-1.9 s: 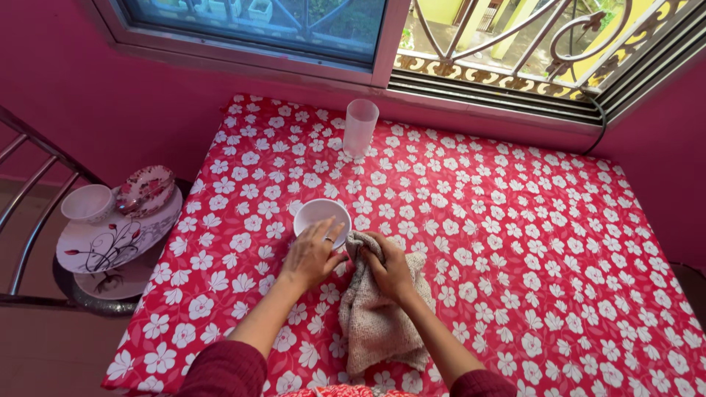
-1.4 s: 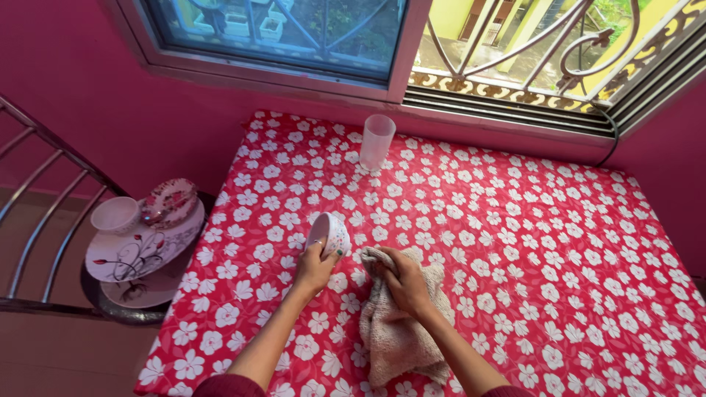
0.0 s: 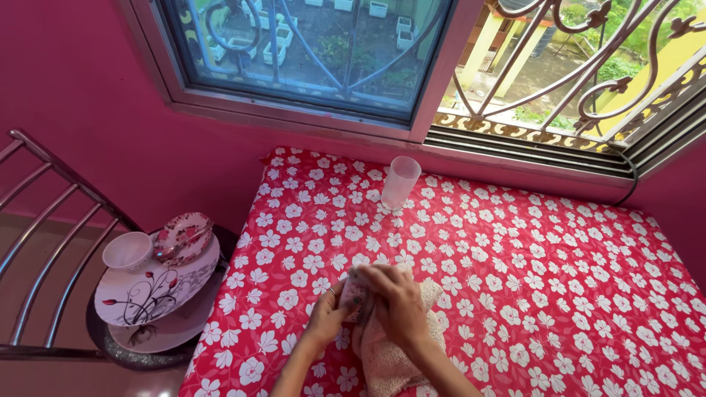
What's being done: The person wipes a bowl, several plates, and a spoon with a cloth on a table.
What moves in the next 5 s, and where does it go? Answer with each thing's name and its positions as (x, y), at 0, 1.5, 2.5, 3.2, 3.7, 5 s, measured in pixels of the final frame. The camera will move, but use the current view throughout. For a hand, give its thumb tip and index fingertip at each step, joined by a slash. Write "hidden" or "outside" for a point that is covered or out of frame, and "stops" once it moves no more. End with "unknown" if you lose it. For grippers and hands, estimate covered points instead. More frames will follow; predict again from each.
white patterned bowl: (355, 296) (342, 281) (323, 296) (323, 296) (315, 293) (313, 296)
beige cloth: (395, 342) (382, 335) (376, 340) (372, 351) (370, 343) (362, 351)
left hand: (356, 297)/(357, 278) (342, 289)/(343, 270) (314, 301)/(309, 284) (313, 301)/(308, 287) stops
right hand: (377, 286)/(362, 266) (353, 261)/(342, 249) (341, 289)/(325, 271) (349, 302)/(323, 289) (329, 282)/(321, 264) (322, 294)/(309, 277)

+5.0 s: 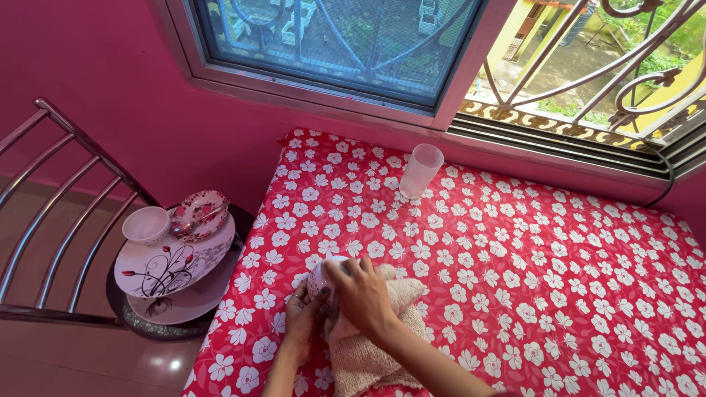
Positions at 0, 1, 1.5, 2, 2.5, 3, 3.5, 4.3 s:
white patterned bowl: (327, 282) (332, 276) (334, 276) (338, 281) (335, 275) (334, 277) (347, 267) (353, 263)
beige cloth: (375, 340) (377, 325) (376, 327) (380, 345) (377, 333) (380, 344) (400, 331) (400, 321)
left hand: (325, 289)/(323, 276) (328, 294)/(325, 274) (330, 289)/(321, 271) (327, 287)/(321, 274) (323, 283)/(324, 277) (322, 282)/(326, 277) (320, 273)/(342, 265) (332, 272)/(356, 271)
right hand: (336, 281)/(325, 262) (337, 291)/(326, 269) (356, 256)/(348, 247) (366, 294)/(361, 279) (343, 294)/(325, 281) (369, 294)/(356, 284) (384, 269)/(371, 259) (367, 292)/(351, 280)

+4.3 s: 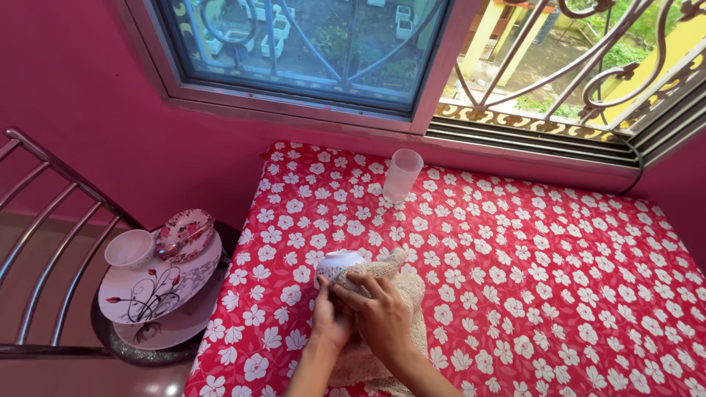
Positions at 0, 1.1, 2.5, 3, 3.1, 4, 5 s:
white patterned bowl: (340, 270) (327, 272) (325, 273) (368, 271) (389, 266) (429, 203) (435, 201)
beige cloth: (386, 325) (374, 341) (369, 334) (408, 312) (421, 311) (463, 270) (366, 282)
left hand: (320, 281)/(343, 278) (307, 276)/(325, 271) (304, 274)/(324, 268) (359, 264)/(364, 264) (386, 261)/(381, 256) (427, 226)/(436, 215) (287, 261)/(290, 253)
right hand: (352, 299)/(335, 289) (342, 263)/(333, 252) (352, 291)/(334, 274) (394, 290)/(377, 271) (414, 276)/(400, 259) (448, 259)/(450, 223) (312, 266)/(293, 236)

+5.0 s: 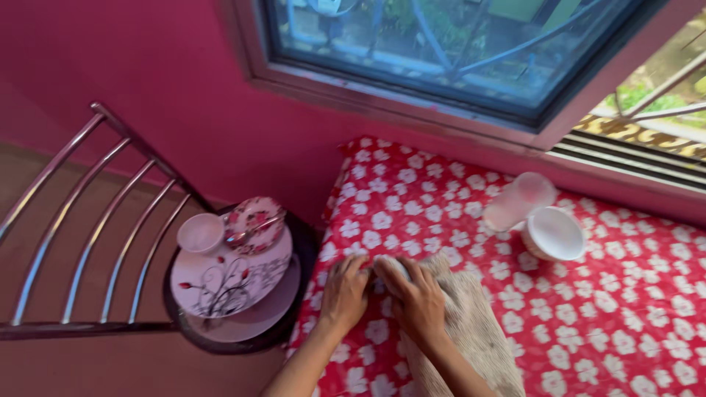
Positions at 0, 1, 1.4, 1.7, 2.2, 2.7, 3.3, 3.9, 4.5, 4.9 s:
white patterned bowl: (202, 235) (202, 235) (206, 255) (211, 263) (331, 243) (476, 339) (461, 338) (445, 362) (454, 360) (453, 350)
beige cloth: (463, 331) (376, 285) (388, 293) (389, 300) (482, 365) outside outside (522, 381) outside outside
left hand: (365, 280)/(368, 271) (222, 270)/(225, 261) (209, 275)/(212, 276) (217, 275)/(209, 262) (337, 273)/(342, 259) (463, 362)/(473, 362) (436, 327)/(427, 303) (451, 336)/(436, 313) (462, 330)/(460, 320) (462, 323)/(460, 312)
right hand: (396, 295)/(381, 260) (322, 262)/(306, 240) (323, 261)/(307, 244) (320, 264)/(302, 246) (430, 340)/(408, 301) (531, 388)/(510, 359) (499, 357)/(493, 337) (442, 360)/(441, 344) (445, 376)/(447, 361) (443, 380)/(434, 364)

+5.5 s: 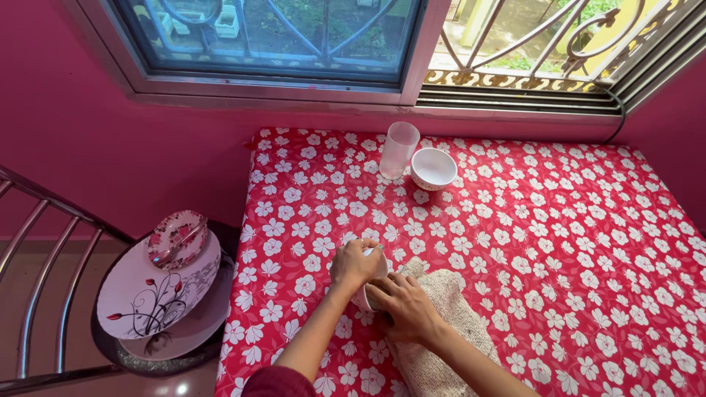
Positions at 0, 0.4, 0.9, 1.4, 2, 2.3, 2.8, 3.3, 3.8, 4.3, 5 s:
white patterned bowl: (373, 280) (370, 269) (363, 280) (362, 271) (363, 272) (360, 270) (357, 262) (356, 265) (355, 257) (352, 272) (353, 273)
beige cloth: (439, 329) (422, 336) (425, 319) (415, 336) (424, 320) (421, 323) (413, 323) (417, 310) (408, 316) (406, 320) (400, 317)
left hand: (378, 249)/(375, 244) (384, 254)/(376, 247) (367, 257)/(366, 250) (370, 253)/(367, 247) (363, 247)/(362, 242) (369, 243)/(354, 235) (367, 249)/(362, 238) (359, 245)/(357, 234) (369, 245)/(349, 228) (360, 249)/(365, 238) (359, 246)/(362, 255)
right hand: (386, 322)/(367, 287) (365, 299)/(364, 288) (378, 298)/(360, 288) (368, 301)/(358, 295) (366, 299)/(357, 289) (364, 310)/(358, 286) (366, 311)/(357, 280) (372, 285)/(359, 270) (357, 296)/(360, 282) (367, 308)/(352, 290) (362, 305)/(357, 296)

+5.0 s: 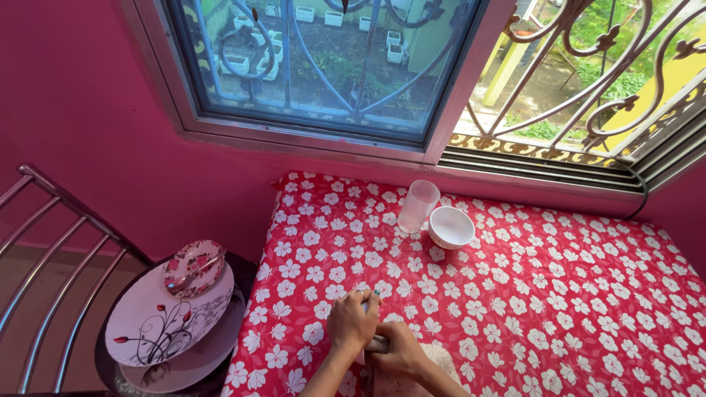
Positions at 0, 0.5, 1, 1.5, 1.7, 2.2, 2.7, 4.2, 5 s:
beige cloth: (410, 373) (401, 373) (400, 370) (400, 370) (398, 370) (405, 370) (409, 376) (409, 372) (412, 389)
left hand: (375, 293)/(377, 302) (378, 287)/(371, 292) (380, 285)/(371, 295) (374, 283)/(369, 297) (374, 284)/(370, 296) (374, 290)/(371, 292) (376, 283)/(367, 284) (375, 293)/(372, 286) (388, 305)/(382, 298)
right hand: (373, 355)/(368, 345) (363, 331)/(361, 323) (363, 326)/(363, 325) (363, 318)/(362, 315) (362, 318)/(365, 313) (370, 342)/(368, 334) (359, 355)/(363, 340) (368, 345)/(366, 335) (368, 328)/(370, 330)

